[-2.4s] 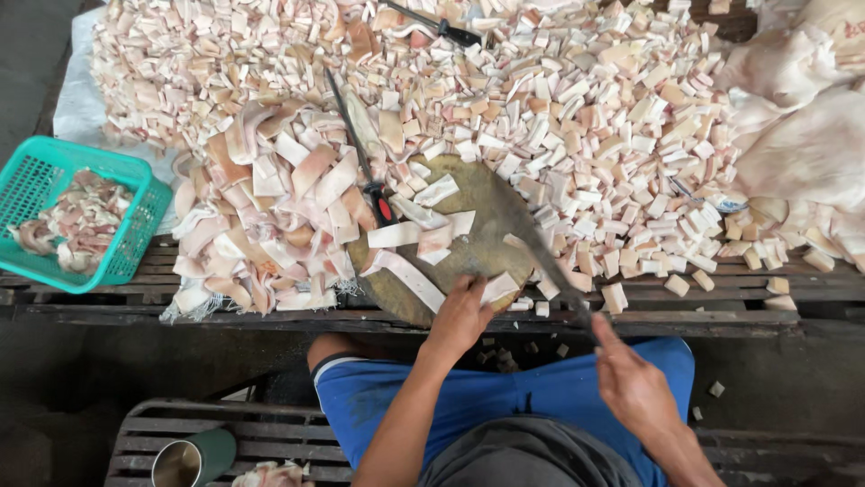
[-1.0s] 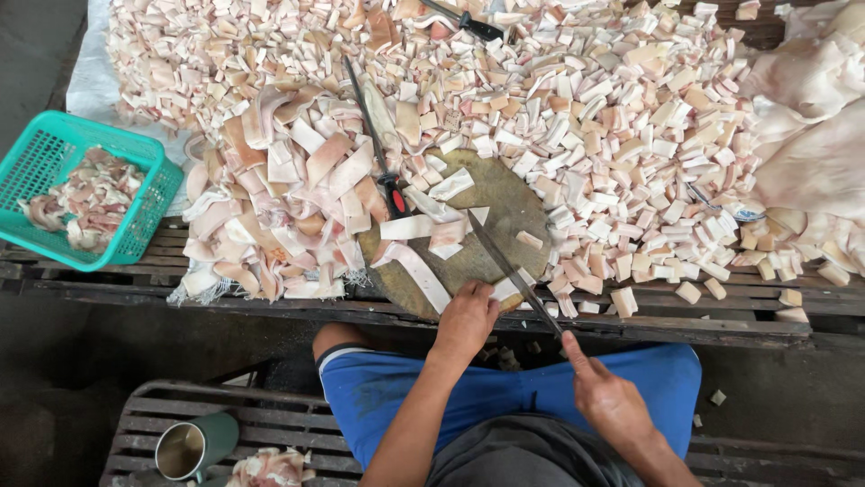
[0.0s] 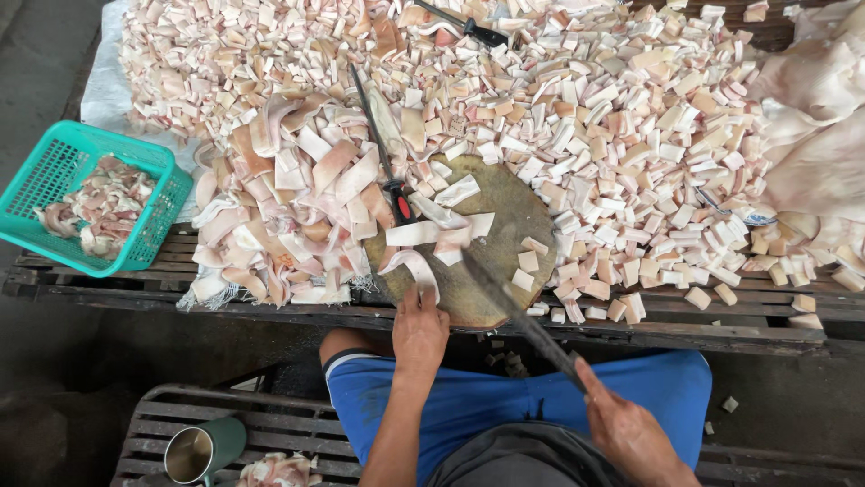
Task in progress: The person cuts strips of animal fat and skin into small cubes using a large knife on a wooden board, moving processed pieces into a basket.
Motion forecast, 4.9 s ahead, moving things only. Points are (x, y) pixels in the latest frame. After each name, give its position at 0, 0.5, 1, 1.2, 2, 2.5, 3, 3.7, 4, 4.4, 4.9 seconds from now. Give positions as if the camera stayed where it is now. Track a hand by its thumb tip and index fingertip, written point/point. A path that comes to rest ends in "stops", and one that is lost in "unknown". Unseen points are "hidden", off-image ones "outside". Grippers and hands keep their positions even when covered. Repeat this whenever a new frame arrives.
large machete-like knife: (520, 318) (609, 247) (628, 259) (649, 237) (521, 277) (579, 265) (525, 275) (564, 246) (510, 293) (582, 250) (570, 238)
long pink pork skin strip: (420, 272) (407, 268) (466, 202) (531, 179) (506, 325) (518, 329) (471, 325) (481, 309) (479, 311) (487, 308) (486, 309)
left hand: (438, 312)/(429, 288) (402, 280)/(407, 274) (451, 193)/(470, 188) (458, 150)/(476, 149) (498, 366)/(505, 369) (526, 377)/(535, 384) (464, 339)/(480, 330) (438, 342)/(437, 329) (438, 337)/(432, 336) (451, 325)/(443, 321) (459, 328)/(452, 326)
right hand: (589, 403)/(587, 356) (642, 347)/(655, 305) (647, 362)/(665, 322) (660, 354)/(681, 314) (572, 372)/(573, 328) (604, 386)/(619, 355) (580, 371)/(577, 329) (616, 378)/(631, 340) (577, 392)/(568, 347) (602, 383)/(615, 347) (603, 381)/(619, 351)

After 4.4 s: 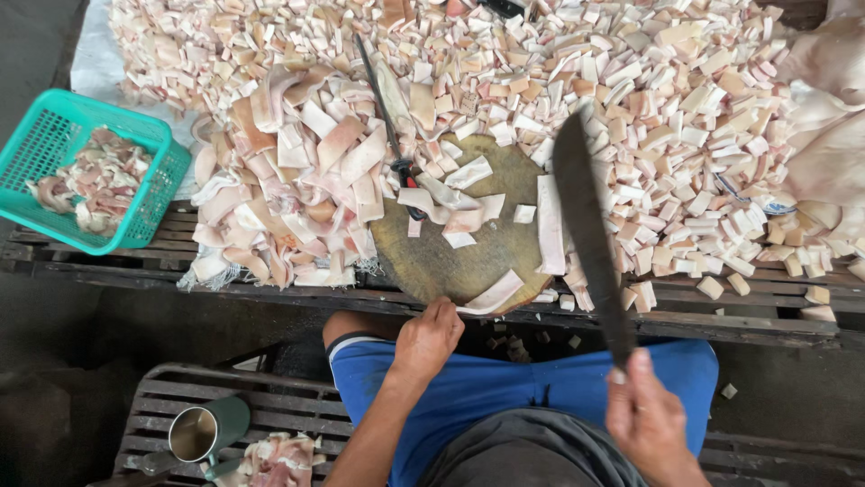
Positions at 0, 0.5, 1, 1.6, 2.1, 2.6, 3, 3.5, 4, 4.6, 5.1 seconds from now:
large machete-like knife: (593, 237) (581, 224) (580, 228) (555, 244) (555, 244) (635, 233) (661, 247) (505, 313) (567, 254) (531, 272) (517, 263)
straight pinkish-white fat strip: (550, 225) (550, 225) (550, 225) (550, 225) (550, 225) (550, 225) (572, 188) (478, 179) (536, 267) (525, 284) (529, 285)
left hand: (454, 312)/(446, 308) (463, 315)/(456, 313) (477, 321)/(468, 320) (490, 314)/(482, 309) (484, 313)/(479, 308) (541, 264)/(523, 256) (564, 232)/(543, 217) (438, 205)/(425, 170) (490, 318)/(489, 275) (477, 322)/(483, 286) (484, 318)/(487, 282)
right hand: (609, 373)/(624, 337) (611, 371)/(630, 342) (609, 375)/(628, 344) (598, 373)/(611, 341) (592, 379)/(606, 343) (644, 361)/(668, 317) (659, 359)/(682, 322) (599, 407)/(581, 358) (608, 348)/(615, 307) (594, 368)/(587, 324) (583, 362)/(578, 321)

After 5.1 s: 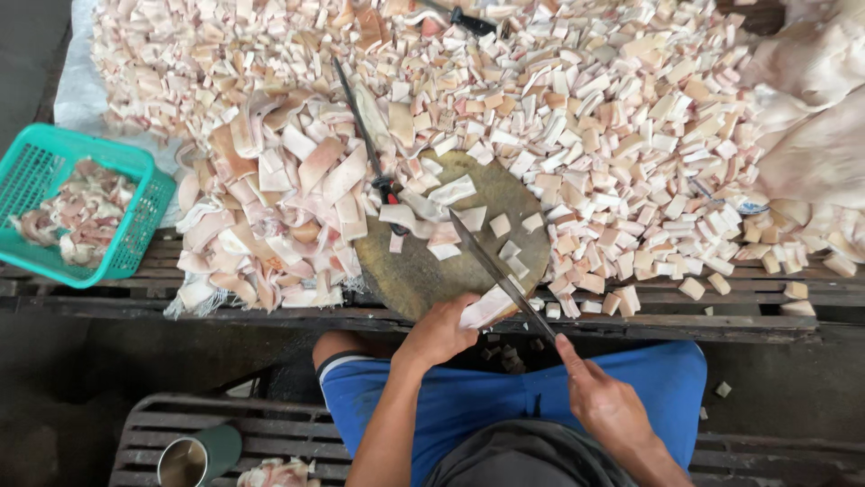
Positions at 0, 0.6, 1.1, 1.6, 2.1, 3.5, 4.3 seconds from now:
large machete-like knife: (503, 277) (509, 277) (501, 292) (489, 289) (484, 292) (572, 232) (560, 280)
straight pinkish-white fat strip: (491, 306) (484, 301) (474, 316) (471, 313) (474, 309) hidden hidden
white fat strip with tan skin: (427, 207) (427, 207) (427, 207) (427, 207) (427, 207) (426, 209) (494, 281)
left hand: (473, 333)/(475, 297) (482, 324)/(473, 294) (473, 330)/(460, 301) (474, 327)/(461, 303) (482, 324)/(468, 306) (453, 237)/(450, 214) (453, 325)/(472, 312)
right hand: (572, 373)/(565, 332) (578, 373)/(568, 328) (576, 379)/(561, 333) (568, 380)/(552, 332) (560, 382)/(545, 337) (619, 324)/(622, 284) (603, 374)/(610, 330)

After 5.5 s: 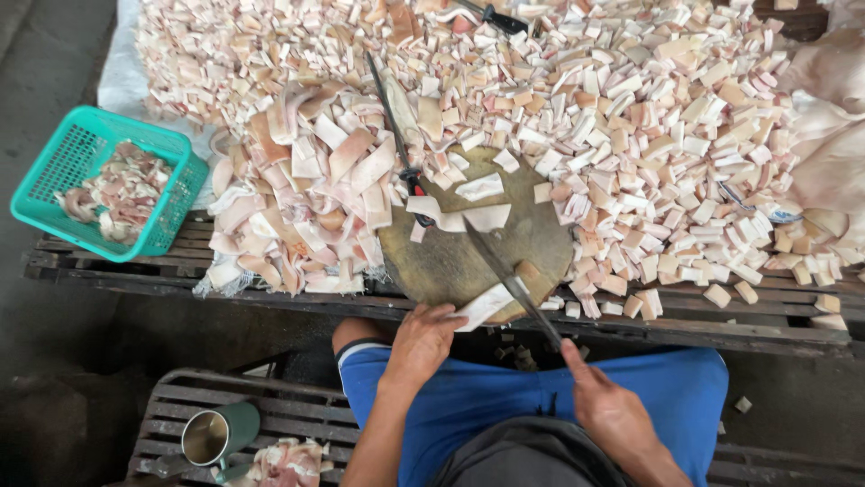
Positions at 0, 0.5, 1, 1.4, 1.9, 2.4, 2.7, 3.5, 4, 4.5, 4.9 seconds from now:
large machete-like knife: (511, 281) (497, 294) (594, 255) (601, 216) (573, 259) (558, 265) (520, 278) (555, 250) (540, 255) (537, 256) (516, 286)
white fat strip with tan skin: (488, 304) (487, 304) (542, 276) (508, 284) (495, 301) (491, 302) (505, 294) (492, 310) (498, 302) stops
left hand: (450, 330)/(463, 318) (456, 328)/(468, 312) (517, 294)/(530, 279) (483, 312)/(492, 288) (462, 318)/(463, 308) (472, 324)/(470, 313) (486, 316)/(483, 307) (483, 338)/(479, 315) (481, 332)/(486, 317) (489, 322)/(490, 314) (493, 319)/(485, 306)
right hand: (577, 383)/(570, 335) (576, 386)/(568, 341) (632, 360)/(637, 316) (641, 360)/(660, 321) (627, 374)/(634, 327) (614, 376)/(617, 332) (587, 370)/(582, 331) (606, 366)/(615, 326) (598, 370)/(600, 327) (600, 375)/(603, 331) (580, 379)/(574, 337)

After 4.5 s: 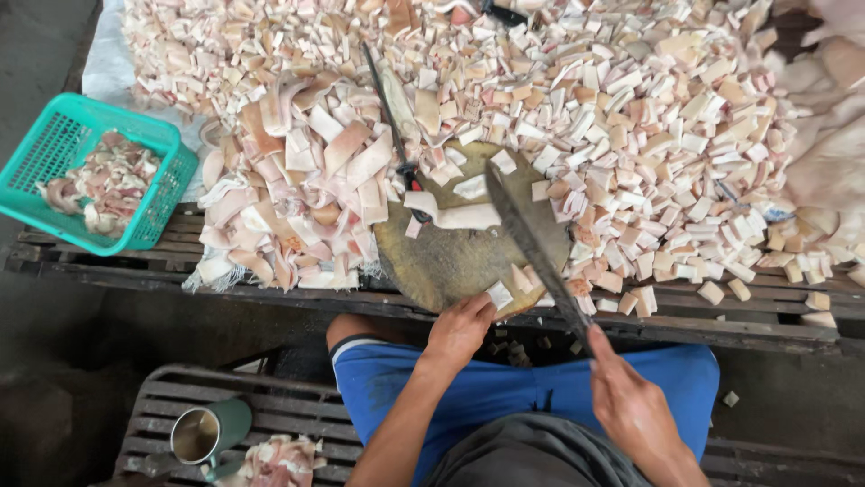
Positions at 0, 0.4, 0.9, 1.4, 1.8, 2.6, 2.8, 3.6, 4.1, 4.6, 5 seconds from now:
large machete-like knife: (537, 254) (514, 284) (524, 295) (580, 239) (588, 245) (586, 230) (579, 239) (530, 272) (535, 267) (581, 231) (592, 219)
long fat strip with red streak: (454, 216) (454, 216) (455, 221) (470, 221) (516, 283) (527, 287) (509, 281) (477, 290) (476, 294) (482, 300) (481, 300)
left hand: (486, 320)/(488, 312) (491, 317)/(483, 304) (412, 241)/(413, 208) (465, 223)/(461, 211) (472, 274)/(477, 261) (516, 291)/(526, 274) (480, 297)/(487, 281) (441, 323)/(430, 299) (446, 322)/(439, 301) (458, 323)/(451, 302) (463, 324)/(455, 302)
right hand: (596, 374)/(601, 330) (576, 377)/(572, 336) (594, 385)/(587, 346) (615, 333)/(621, 292) (614, 353)/(626, 314) (618, 358)/(632, 316) (611, 358)/(623, 316) (590, 376)/(583, 331) (584, 363)/(588, 327) (603, 366)/(619, 332) (619, 370)/(634, 333)

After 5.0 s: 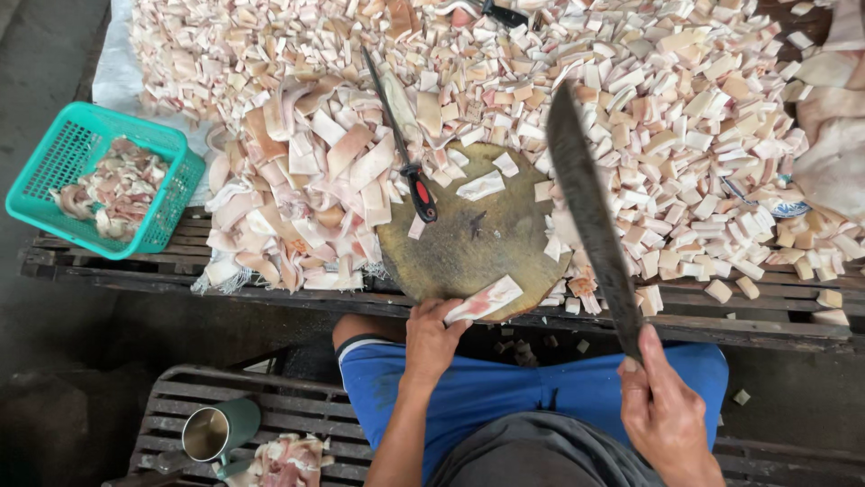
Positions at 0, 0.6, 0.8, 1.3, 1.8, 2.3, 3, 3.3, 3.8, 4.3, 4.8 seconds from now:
large machete-like knife: (595, 216) (581, 221) (514, 279) (502, 275) (495, 281) (502, 290) (563, 229) (627, 170) (569, 246) (616, 196) (591, 224)
short white fat strip: (480, 187) (480, 187) (480, 187) (480, 187) (480, 187) (480, 187) (480, 187) (491, 187) (521, 291) (506, 287) (499, 291)
left hand: (466, 325)/(459, 303) (481, 324)/(472, 304) (481, 325)/(471, 304) (492, 318)/(480, 297) (497, 316)/(482, 295) (496, 316)/(484, 301) (478, 280)/(465, 250) (494, 206)/(471, 177) (517, 306)/(516, 289) (496, 314)/(487, 291) (491, 314)/(487, 303)
right hand: (624, 370)/(639, 332) (614, 370)/(633, 337) (581, 379)/(570, 330) (575, 379)/(561, 332) (577, 376)/(566, 334) (576, 376)/(565, 334) (648, 297)/(629, 266) (657, 270)/(663, 233) (602, 350)/(610, 307) (626, 365)/(651, 335) (622, 373)/(643, 341)

